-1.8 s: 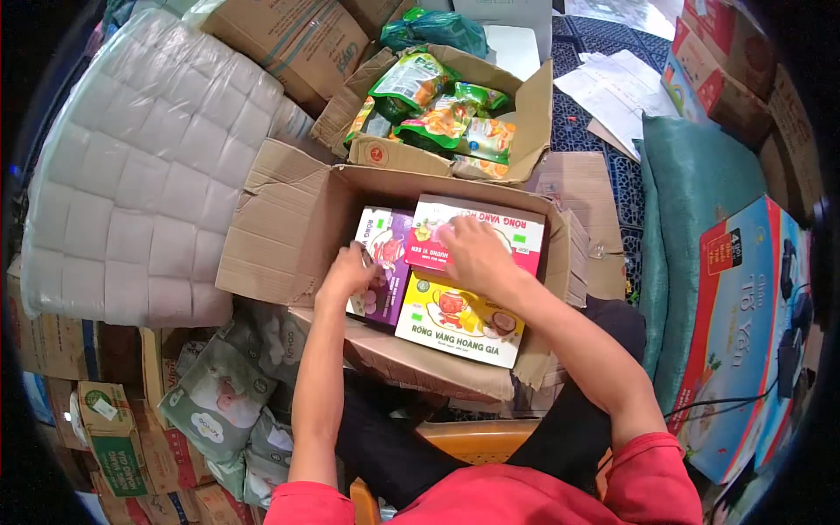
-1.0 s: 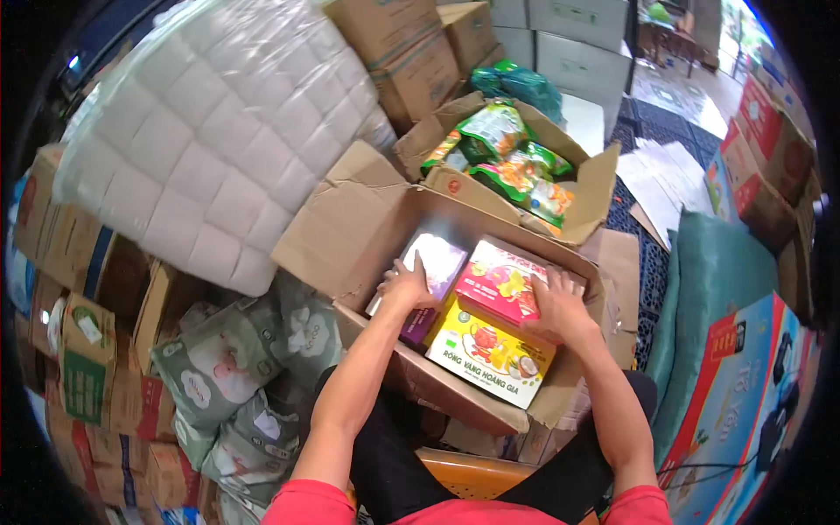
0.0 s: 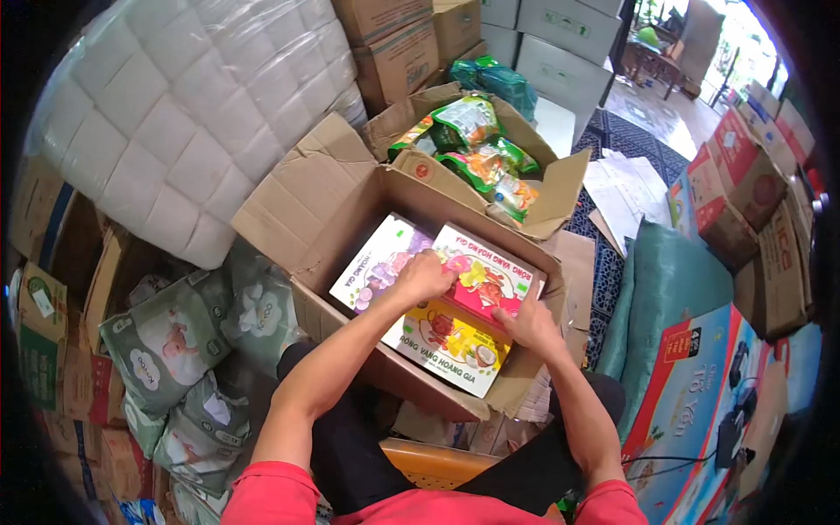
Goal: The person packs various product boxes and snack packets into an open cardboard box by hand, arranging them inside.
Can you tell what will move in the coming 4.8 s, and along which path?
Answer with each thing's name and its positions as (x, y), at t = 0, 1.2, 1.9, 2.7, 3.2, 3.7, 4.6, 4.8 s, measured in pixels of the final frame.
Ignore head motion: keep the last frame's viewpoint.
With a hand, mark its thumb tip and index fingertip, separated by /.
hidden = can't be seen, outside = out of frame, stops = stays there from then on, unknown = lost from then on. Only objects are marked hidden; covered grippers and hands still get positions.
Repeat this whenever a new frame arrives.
red and white cake box: (486, 276) (523, 146) (540, 154) stops
yellow and white cake box: hidden (501, 276) (489, 282) (480, 281) (478, 280) (482, 282) (484, 138) (500, 149)
left hand: (456, 270)/(438, 273) (500, 112)/(488, 105) (496, 270)/(488, 266) (459, 287)/(434, 262) (459, 285)/(443, 275) (456, 275)/(436, 247) (455, 129)/(435, 96) (480, 125)/(468, 112)
right hand: (497, 311)/(543, 276) (481, 290)/(481, 282) (490, 283)/(496, 266) (488, 307)/(529, 281) (495, 328)/(539, 279) (495, 323)/(529, 293) (511, 206)/(543, 167) (521, 196)/(545, 172)

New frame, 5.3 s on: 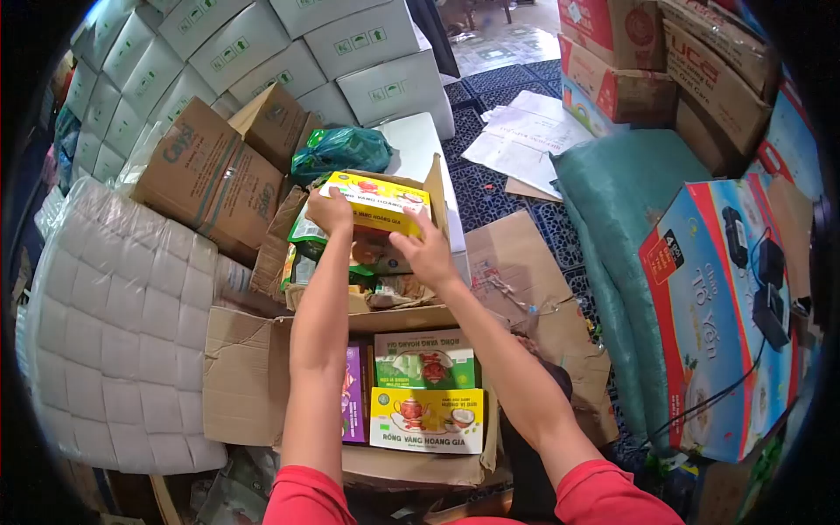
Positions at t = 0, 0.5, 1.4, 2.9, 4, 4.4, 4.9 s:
yellow and white cake box: (427, 420) (427, 420) (422, 424) (263, 361) (357, 265) (285, 334) (285, 334)
purple and white cake box: (352, 394) (352, 394) (352, 394) (352, 394) (352, 394) (337, 394) (323, 390)
left hand: (331, 186)/(323, 191) (337, 215)/(306, 203) (384, 411)/(364, 410) (227, 369)/(217, 350) (329, 242)/(318, 252) (319, 379)/(302, 379) (317, 403)/(289, 403)
right hand: (394, 237)/(402, 216) (359, 305)/(353, 295) (462, 428)/(473, 396) (391, 349)/(395, 309) (397, 404)/(401, 391) (345, 419)/(356, 404) (333, 434)/(335, 396)

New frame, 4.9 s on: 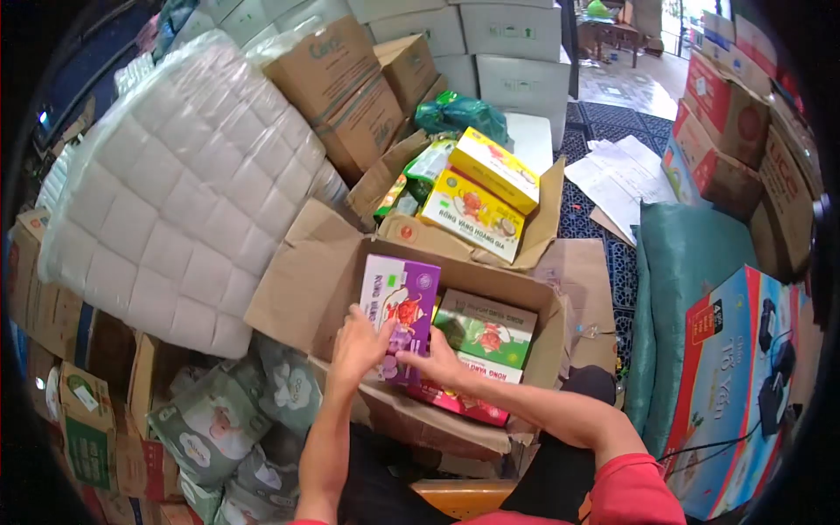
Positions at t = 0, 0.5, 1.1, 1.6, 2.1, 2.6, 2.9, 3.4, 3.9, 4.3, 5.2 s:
purple and white cake box: (396, 315) (470, 179) (493, 203) (491, 203) (482, 206) stops
yellow and white cake box: hidden (438, 322) (438, 322) (438, 322) (438, 322) (398, 337) (399, 334) (389, 328) (404, 285) (377, 233) (409, 175)
left hand: (392, 324)/(358, 315) (461, 204)/(434, 193) (499, 204)/(509, 206) (479, 206)/(498, 206) (419, 278)/(428, 280) (397, 320)/(373, 307) (401, 332)/(373, 318) (391, 329)/(362, 318) (426, 338)/(356, 277) (406, 260)/(342, 197) (411, 162)/(388, 154)
right hand: (398, 357)/(410, 324) (493, 216)/(517, 179) (498, 208)/(509, 192) (491, 222)/(495, 219) (481, 252)/(482, 234) (404, 356)/(417, 349) (399, 341)/(407, 335) (405, 340)/(411, 334) (441, 316)/(434, 311) (437, 297)/(437, 280) (449, 375)/(446, 359)

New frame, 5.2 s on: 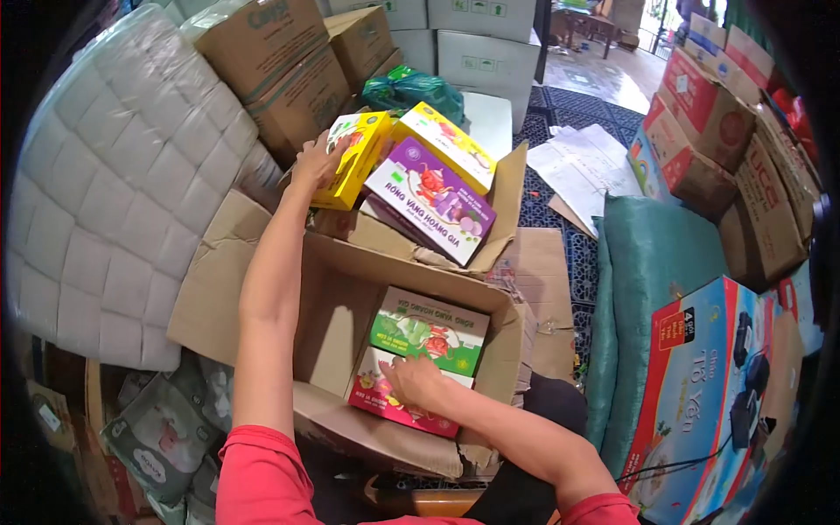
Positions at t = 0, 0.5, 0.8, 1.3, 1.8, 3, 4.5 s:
green and white cake box: (429, 332) (429, 332) (423, 334) (421, 334) (338, 320) (400, 225) (400, 225)
red and white cake box: (408, 395) (408, 395) (408, 395) (408, 395) (408, 395) (408, 395) (385, 214)
left hand: (349, 143)/(325, 134) (332, 212)/(317, 198) (365, 326)/(356, 316) (397, 322)/(376, 317) (291, 309)/(262, 300) (362, 352)/(349, 331) (308, 192)/(294, 172)
right hand: (391, 387)/(388, 368) (399, 376)/(401, 361) (431, 346)/(441, 322) (427, 340)/(476, 321) (385, 345)/(426, 299) (401, 349)/(409, 318) (462, 245)/(490, 212)

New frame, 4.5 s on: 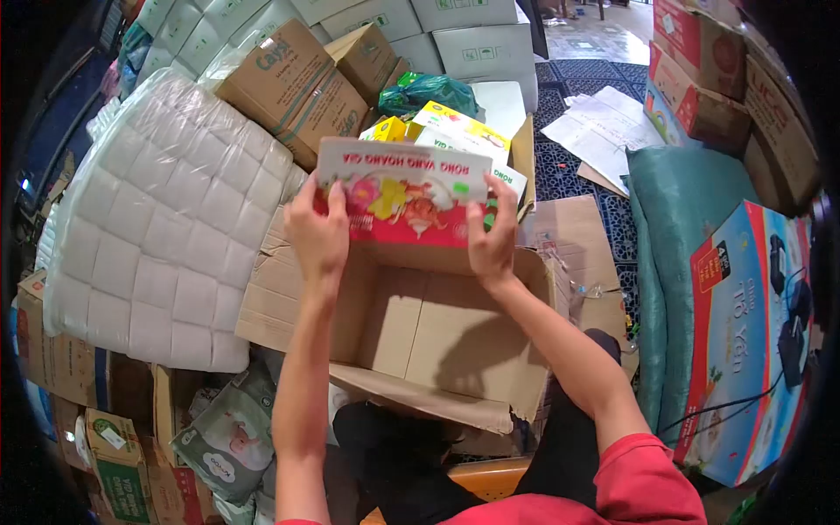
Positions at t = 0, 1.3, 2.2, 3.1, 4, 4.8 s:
red and white cake box: (403, 193) (448, 174) (451, 183) stops
left hand: (339, 187)/(326, 175) (532, 489)/(526, 483) (553, 503)/(579, 496) (549, 499)/(571, 491) stops
right hand: (473, 208)/(491, 176) (481, 206)/(495, 181) (500, 252)/(516, 201) (454, 493)/(456, 483) outside/(357, 507) (405, 524)/(384, 522)

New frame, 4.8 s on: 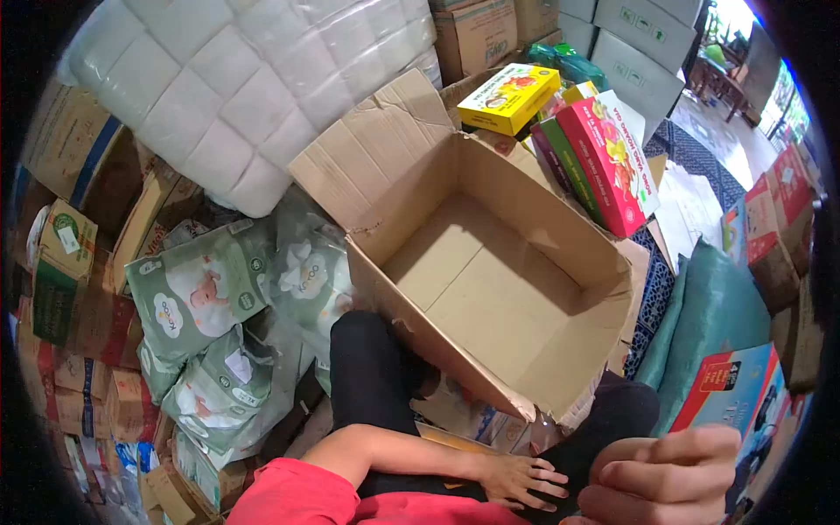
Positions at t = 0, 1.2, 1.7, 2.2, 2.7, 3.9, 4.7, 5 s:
right hand: (586, 514)/(579, 513) (624, 459)/(589, 490) (655, 437)/(615, 476) (670, 434)/(630, 471) (649, 470)/(645, 466) (629, 468)/(633, 469) (619, 459)/(623, 451) (616, 464)/(622, 458)

